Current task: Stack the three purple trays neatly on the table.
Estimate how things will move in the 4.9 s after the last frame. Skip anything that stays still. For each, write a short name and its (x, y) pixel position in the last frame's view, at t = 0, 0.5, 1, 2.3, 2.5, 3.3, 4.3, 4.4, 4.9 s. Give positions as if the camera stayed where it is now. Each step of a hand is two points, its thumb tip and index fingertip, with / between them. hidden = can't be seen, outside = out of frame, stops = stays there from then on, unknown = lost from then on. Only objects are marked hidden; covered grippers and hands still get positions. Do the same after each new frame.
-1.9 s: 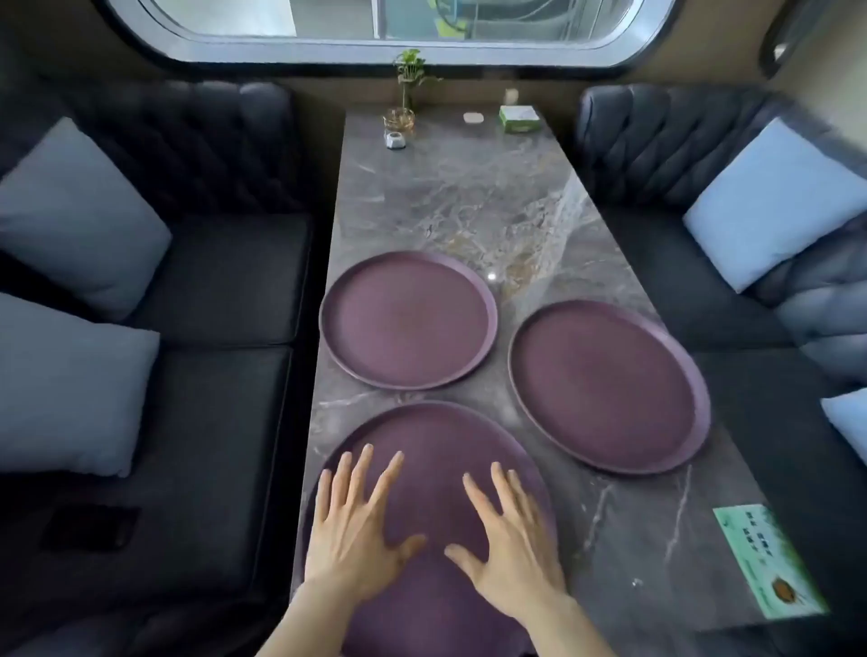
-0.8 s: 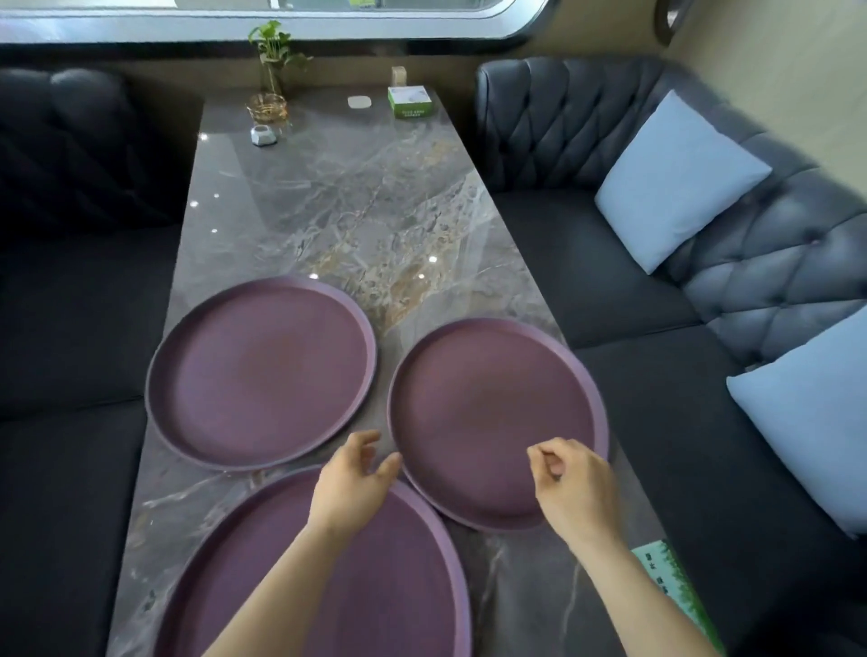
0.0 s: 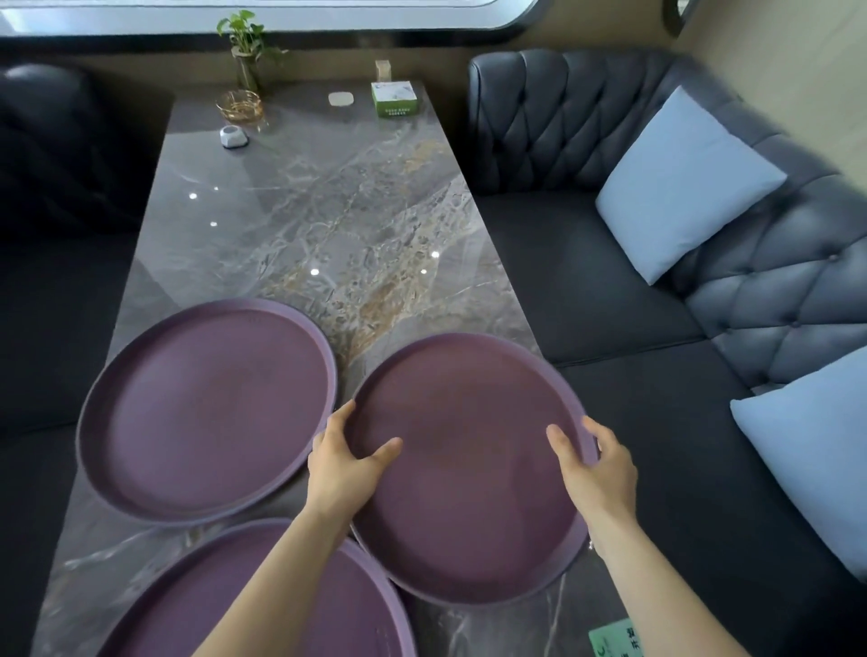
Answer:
round purple tray: (465, 467) (331, 574) (290, 651) (362, 610) (398, 590) (411, 635) (411, 635) hidden hidden
round purple tray: (207, 409) (207, 409) (207, 409) (207, 409) (207, 409) (211, 409) (308, 608) (314, 642) outside
left hand: (399, 439)/(352, 400) (157, 606)/(120, 559) outside outside outside/(149, 641) (105, 415)/(55, 438) (105, 601)/(97, 553) (135, 636)/(116, 586) outside/(161, 634)
right hand: (552, 427)/(581, 418) (418, 550)/(448, 532) outside outside/(418, 615) (402, 606)/(464, 565) (281, 348)/(332, 333) (443, 594)/(478, 572) (454, 637)/(490, 609) outside/(502, 631)

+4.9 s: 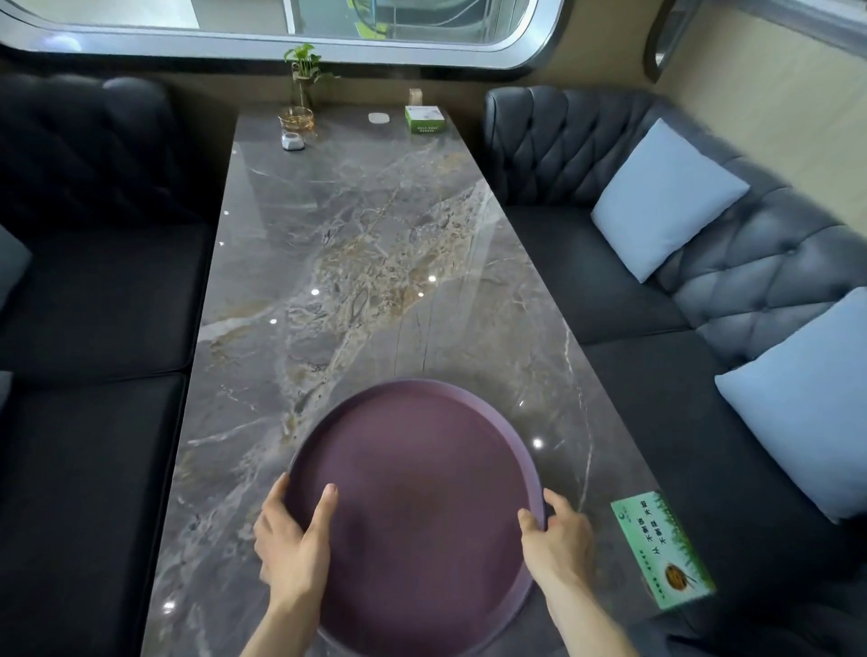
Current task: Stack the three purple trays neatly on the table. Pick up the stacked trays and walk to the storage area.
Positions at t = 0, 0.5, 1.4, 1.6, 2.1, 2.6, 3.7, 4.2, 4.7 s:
round purple tray: (415, 517) (418, 515) (415, 516) (419, 517) (397, 482) (198, 199) outside hidden hidden
left hand: (332, 492)/(287, 474) (349, 504)/(294, 480) (379, 504)/(318, 471) (356, 504)/(292, 473) (290, 449)/(258, 466) outside outside outside unknown
right hand: (522, 511)/(546, 491) (542, 517)/(544, 489) (540, 520)/(543, 490) (533, 513)/(547, 488) (505, 436)/(531, 429) (396, 93)/(505, 61) outside unknown

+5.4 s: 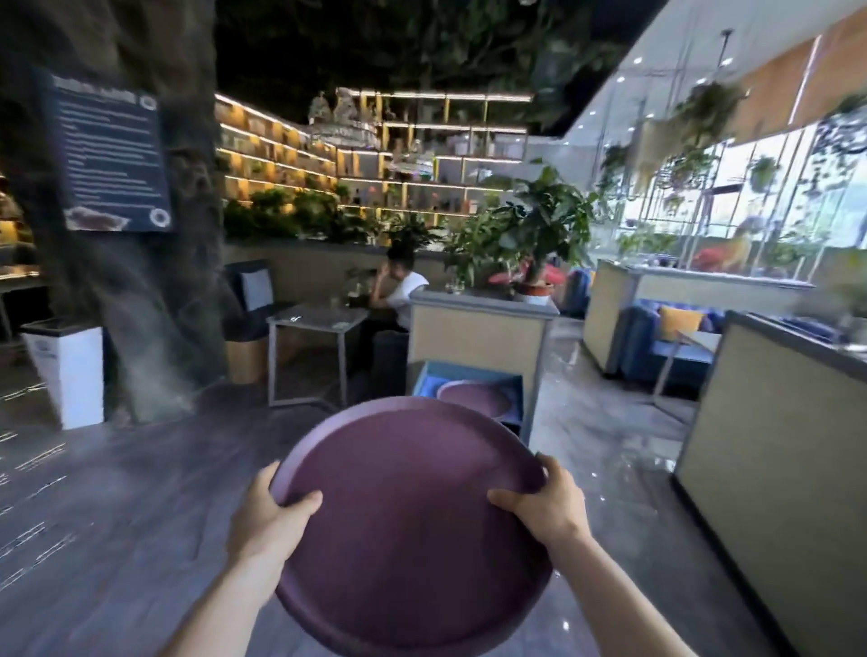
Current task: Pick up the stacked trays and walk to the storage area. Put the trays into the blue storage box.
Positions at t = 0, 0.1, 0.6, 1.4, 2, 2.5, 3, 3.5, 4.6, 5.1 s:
round purple tray: (412, 528) (462, 523) (537, 504) (459, 404) (466, 379) (472, 380) (471, 395) stops
left hand: (321, 494)/(284, 463) (377, 485)/(343, 455) (467, 467)/(435, 440) (420, 387)/(405, 376) (437, 370)/(426, 362) (446, 377)/(433, 370) (447, 391)/(434, 392) stops
right hand: (486, 496)/(529, 459) (538, 500)/(577, 467) (603, 493)/(637, 472) (494, 398)/(523, 394) (493, 377)/(514, 377) (494, 378)/(512, 380) (503, 396)/(512, 395) (501, 395)/(514, 394) (500, 400)/(511, 396) (507, 403)/(512, 397)

